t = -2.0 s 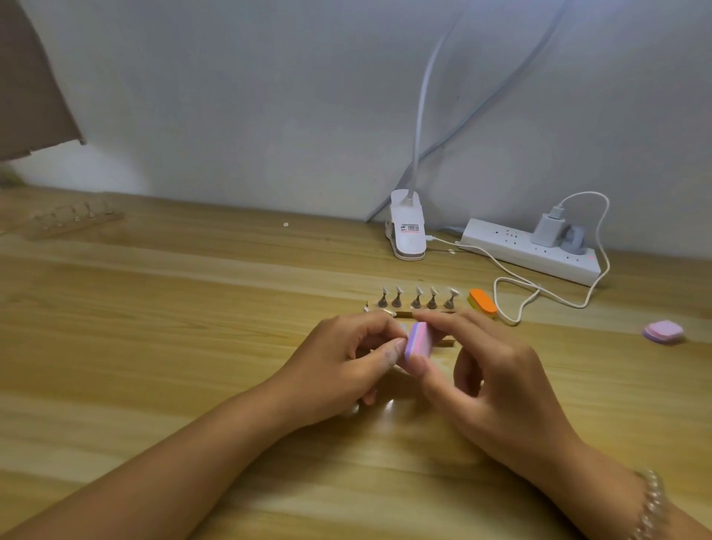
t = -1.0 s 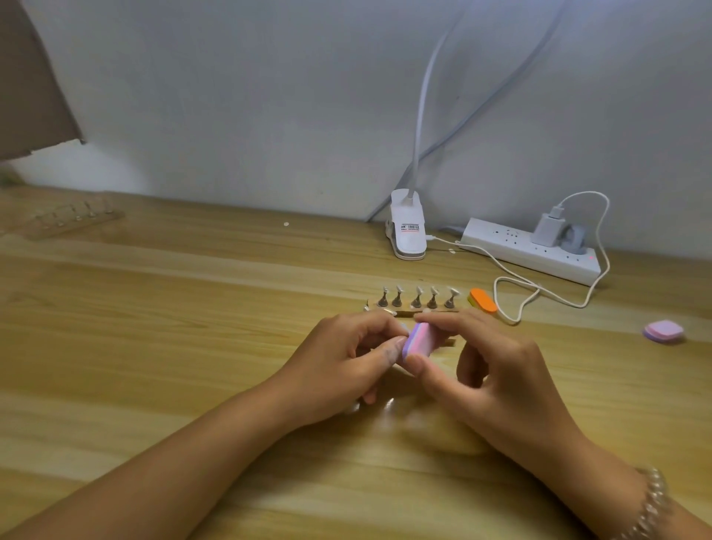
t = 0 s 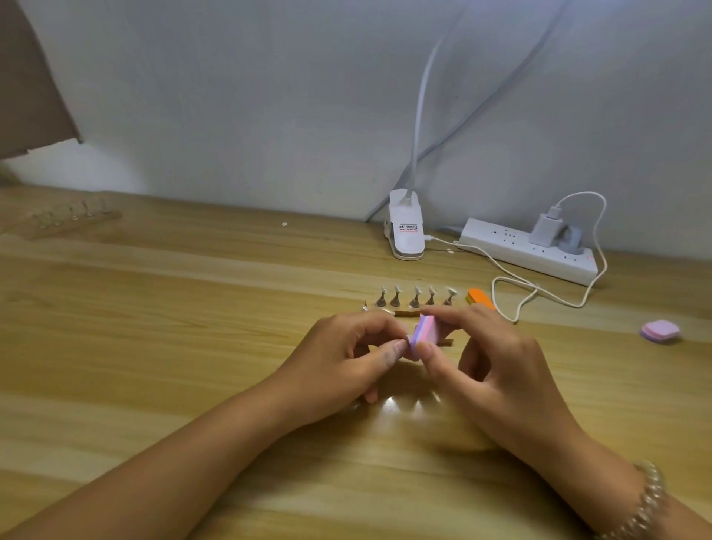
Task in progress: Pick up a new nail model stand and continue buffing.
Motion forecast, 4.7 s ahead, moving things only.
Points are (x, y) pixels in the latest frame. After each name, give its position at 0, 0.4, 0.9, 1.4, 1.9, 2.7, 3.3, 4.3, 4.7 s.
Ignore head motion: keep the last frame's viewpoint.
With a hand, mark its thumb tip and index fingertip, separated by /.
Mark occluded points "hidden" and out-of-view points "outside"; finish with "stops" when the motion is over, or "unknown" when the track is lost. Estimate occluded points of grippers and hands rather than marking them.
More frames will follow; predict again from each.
pink and purple nail buffer block: (424, 333) (417, 347) (429, 334) (421, 338) (415, 341) (465, 357) (463, 362) (461, 361) (454, 369)
wooden nail model stand with white tips: (443, 342) (443, 342) (443, 342) (443, 342) (443, 342) (443, 342) (443, 342) (406, 341) (405, 347)
small metal peg with nail tip: (406, 344) (409, 346) (412, 348) hidden hidden (416, 341) (420, 336) (402, 344) (405, 346)
left hand: (400, 344)/(412, 349) (402, 351)/(412, 353) (409, 348)/(415, 350) (402, 341)/(416, 348) (401, 338)/(411, 348) (406, 343)/(414, 348) (409, 334)/(406, 331) (398, 354)/(395, 333) (400, 356)/(400, 334)
right hand: (421, 350)/(417, 313) (411, 358)/(404, 326) (424, 342)/(419, 316) (416, 354)/(415, 319) (405, 360)/(408, 319) (427, 342)/(420, 325) (418, 350)/(422, 329) (429, 351)/(424, 327) (414, 361)/(413, 341)

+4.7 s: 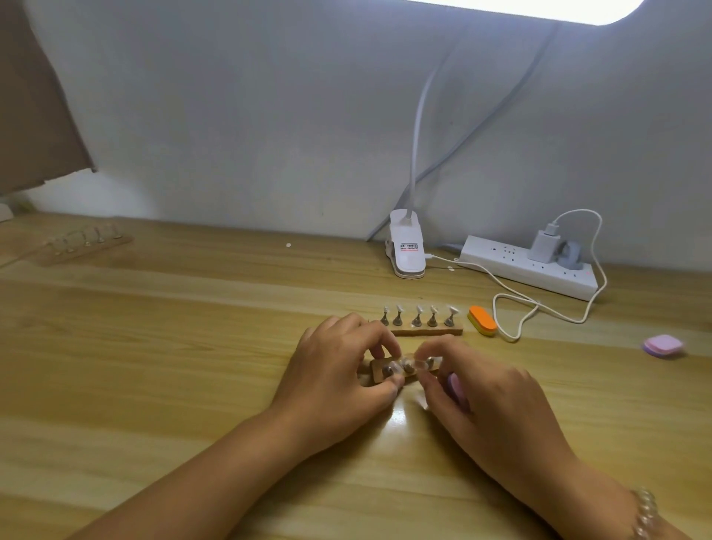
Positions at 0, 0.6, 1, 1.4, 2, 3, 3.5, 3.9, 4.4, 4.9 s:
pink and purple nail buffer block: (456, 389) (465, 382) (453, 393) (435, 402) (457, 410) (417, 376) (416, 373) (423, 365) stops
left hand: (404, 376)/(403, 354) (406, 370)/(398, 341) (410, 375)/(419, 377) (406, 379)/(418, 380) (407, 382)/(420, 379) (401, 377)/(419, 383) (400, 366)/(417, 373) (405, 370)/(417, 382) stops
right hand: (417, 381)/(415, 361) (421, 372)/(428, 362) (412, 395)/(436, 357) (438, 429)/(416, 380) (448, 438)/(456, 390) (401, 403)/(419, 364) (404, 402)/(416, 361) (408, 389)/(424, 352) (409, 393)/(427, 352) (409, 395)/(428, 354)

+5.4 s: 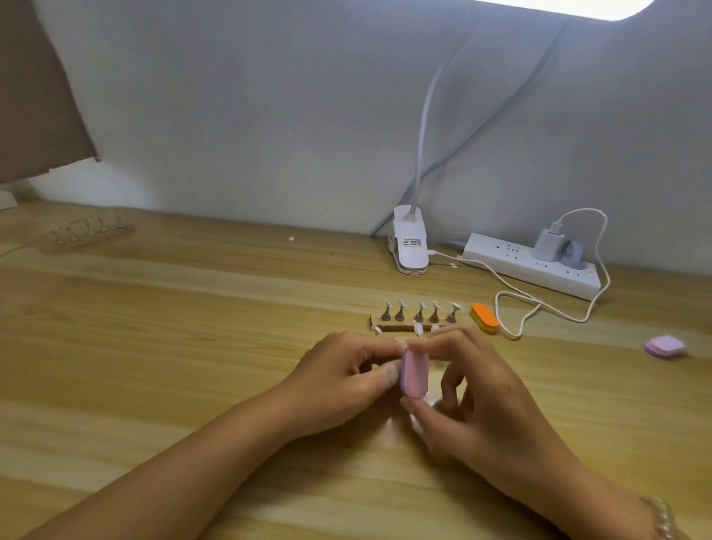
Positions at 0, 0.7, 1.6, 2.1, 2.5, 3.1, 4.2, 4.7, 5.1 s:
pink and purple nail buffer block: (414, 373) (424, 369) (445, 350) (431, 362) (420, 377) (422, 364) (428, 348) (419, 366) (430, 354)
left hand: (402, 363)/(420, 373) (411, 371)/(424, 378) (416, 375)/(426, 376) (414, 381)/(420, 379) (412, 376)/(422, 378) (408, 365)/(432, 369) (412, 361)/(426, 368) (407, 359)/(425, 370) (412, 363)/(428, 375)
right hand: (405, 400)/(408, 353) (401, 390)/(426, 363) (430, 374)/(433, 339) (411, 385)/(433, 353) (398, 401)/(420, 363) (405, 389)/(406, 342) (422, 363)/(418, 328) (412, 392)/(417, 351) (419, 372)/(432, 342)

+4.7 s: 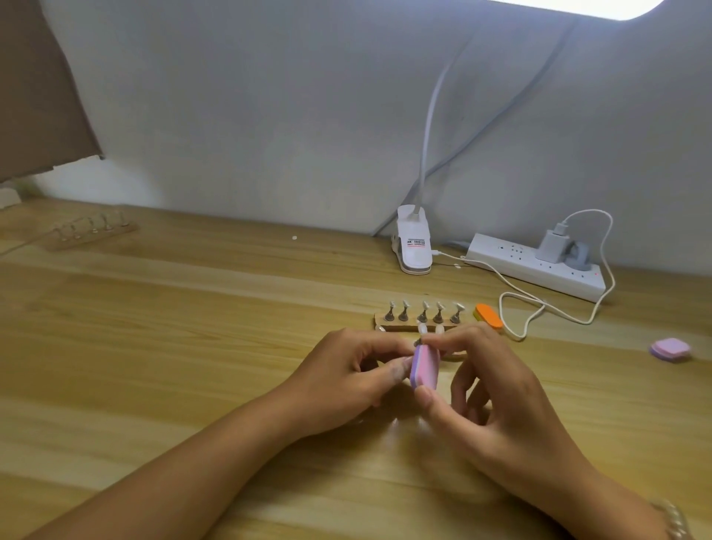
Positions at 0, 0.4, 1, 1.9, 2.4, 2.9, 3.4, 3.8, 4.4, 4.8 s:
pink and purple nail buffer block: (424, 366) (435, 354) (432, 357) (428, 360) (424, 370) (434, 357) (422, 371) (433, 356) stops
right hand: (417, 392)/(422, 352) (424, 372)/(437, 343) (423, 375)/(434, 344) (417, 380)/(429, 347) (411, 392)/(423, 353) (420, 380)/(439, 348) (407, 396)/(427, 360) (419, 379)/(440, 347) (417, 382)/(437, 349) (414, 381)/(432, 347)

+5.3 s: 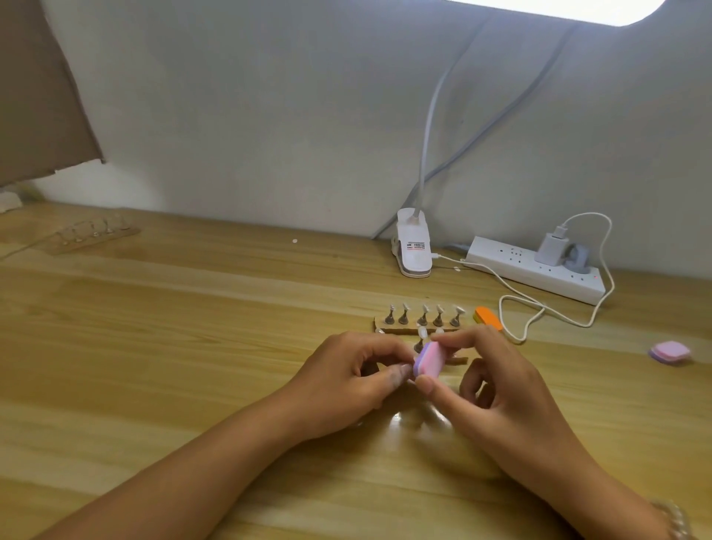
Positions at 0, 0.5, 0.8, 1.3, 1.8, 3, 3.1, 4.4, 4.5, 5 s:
pink and purple nail buffer block: (429, 361) (420, 378) (421, 375) (432, 356) (427, 369) (419, 367) (420, 367) (440, 348) (436, 352) (433, 352)
small metal peg with nail tip: (412, 366) (412, 365) (412, 365) (412, 364) (409, 367) (401, 340) (400, 341) hidden hidden hidden
left hand: (408, 368)/(426, 376) (407, 372)/(425, 369) (409, 374)/(429, 370) (405, 367)/(415, 364) (407, 370)/(420, 366) (411, 345)/(405, 339) (404, 347)/(398, 333) (416, 356)/(418, 355) stops
right hand: (415, 385)/(433, 351) (407, 401)/(423, 366) (408, 398)/(419, 360) (416, 379)/(438, 348) (409, 391)/(430, 359) (411, 385)/(423, 364) (413, 386)/(423, 365) (421, 370)/(453, 345) (416, 370)/(446, 345) (416, 370)/(439, 338)

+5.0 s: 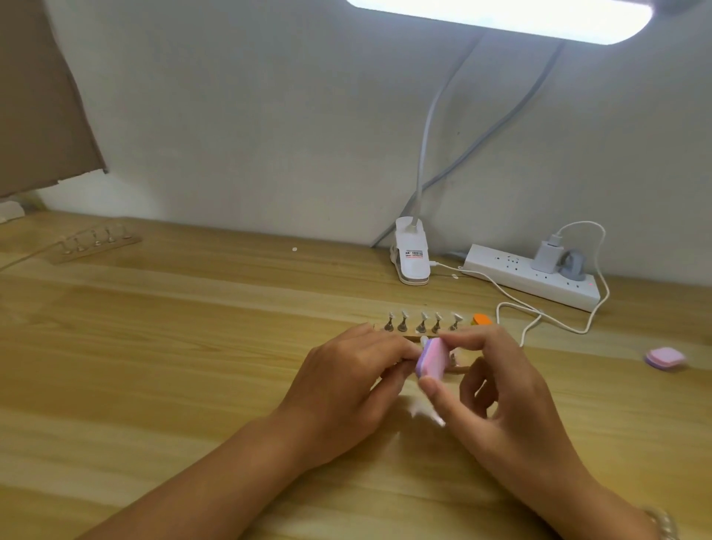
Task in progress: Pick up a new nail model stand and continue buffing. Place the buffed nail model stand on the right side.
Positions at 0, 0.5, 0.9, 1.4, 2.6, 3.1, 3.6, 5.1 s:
pink and purple nail buffer block: (432, 359) (433, 358) (436, 357) (440, 354) (424, 402) (424, 402) hidden hidden
wooden nail model stand with white tips: (454, 369) (454, 369) (454, 369) (454, 369) (423, 364) (568, 359) hidden outside
small metal peg with nail tip: hidden hidden hidden hidden (401, 353) (553, 343) hidden hidden
left hand: (411, 361)/(421, 360) (408, 361)/(417, 360) (415, 364)/(414, 363) (413, 362)/(417, 359) (384, 354)/(381, 356) (424, 430)/(404, 391) unknown
right hand: (415, 376)/(438, 345) (417, 379)/(442, 349) (417, 374)/(447, 353) (420, 373)/(452, 351) (470, 373)/(462, 341) (637, 387)/(645, 383) unknown

